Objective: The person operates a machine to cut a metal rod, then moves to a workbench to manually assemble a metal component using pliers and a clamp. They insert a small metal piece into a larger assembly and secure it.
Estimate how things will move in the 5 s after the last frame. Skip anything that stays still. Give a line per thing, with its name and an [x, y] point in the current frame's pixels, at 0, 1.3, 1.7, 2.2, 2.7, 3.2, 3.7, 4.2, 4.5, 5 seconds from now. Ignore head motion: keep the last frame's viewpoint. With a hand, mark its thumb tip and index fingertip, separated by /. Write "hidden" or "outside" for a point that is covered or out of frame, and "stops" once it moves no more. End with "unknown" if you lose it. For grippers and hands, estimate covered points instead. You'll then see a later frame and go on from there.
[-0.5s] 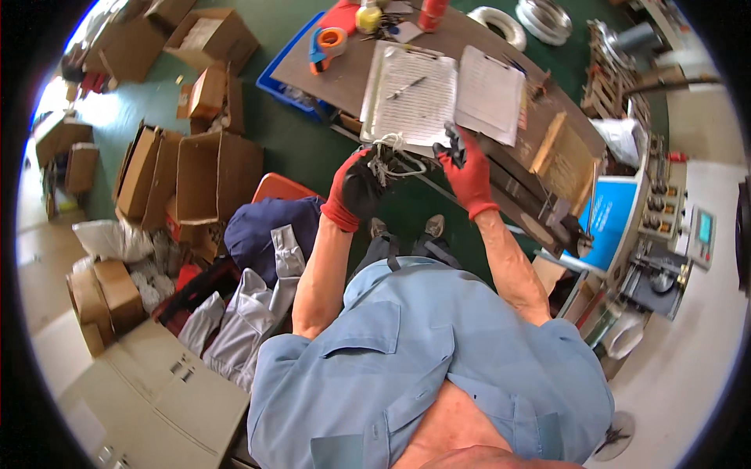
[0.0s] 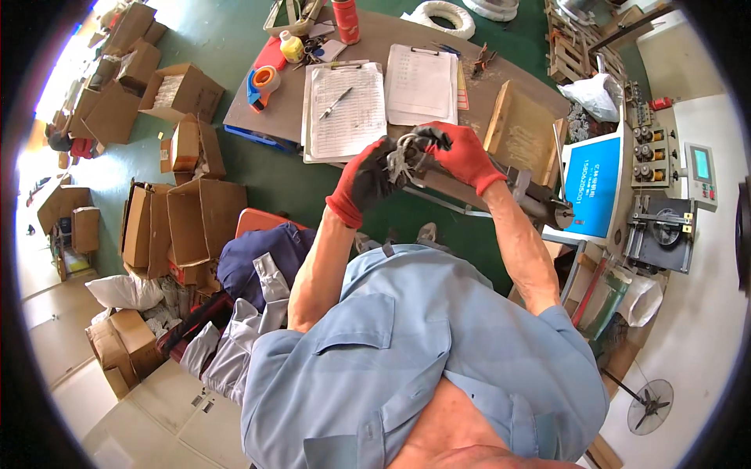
knotted white cord: [402, 158] [544, 149] [535, 134] [549, 143] [558, 138] [561, 145] [564, 145] [564, 127] [575, 120] [564, 137]
left hand: [379, 143]/[400, 144] [538, 144]/[543, 137] [525, 124]/[525, 111] [554, 130]/[558, 128] [563, 121]/[561, 126] [565, 128]/[565, 127] [559, 144]/[559, 148] [539, 111]/[538, 110] [562, 126]/[563, 121] [563, 132]/[563, 125]
right hand: [425, 146]/[421, 129] [544, 162]/[555, 143] [543, 145]/[546, 136] [568, 152]/[562, 144] [593, 160]/[607, 145] [576, 154]/[576, 139] [579, 155]/[580, 138] [591, 168]/[595, 157] [585, 159]/[597, 140] [562, 129]/[565, 122]

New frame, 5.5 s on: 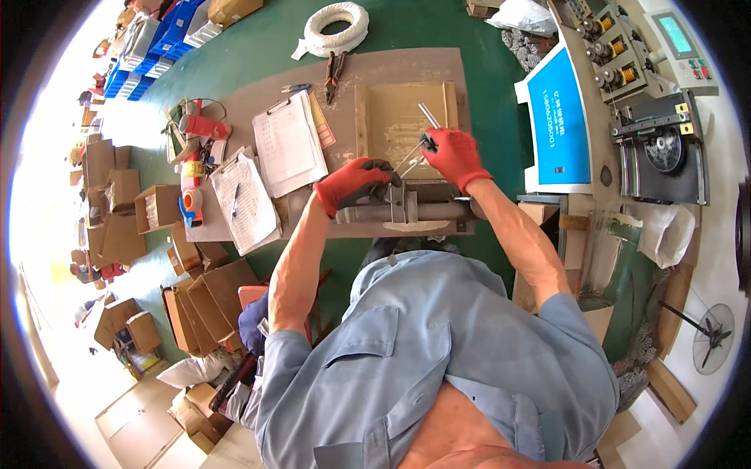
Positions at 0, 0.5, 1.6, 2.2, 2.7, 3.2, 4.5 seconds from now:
knotted white cord: [408, 163] [413, 140] [413, 104] [409, 105] [409, 103] [408, 102] [403, 128]
left hand: [384, 177]/[392, 176] [373, 153]/[384, 160] [356, 112]/[355, 105] [358, 117]/[357, 109] [361, 114]/[360, 105] [360, 114]/[358, 105] [343, 148]/[349, 140]
right hand: [424, 148]/[427, 137] [446, 121]/[445, 120] [401, 151]/[415, 133] [405, 159]/[417, 150] [407, 162]/[417, 152] [398, 164]/[410, 154] [411, 157]/[419, 155]

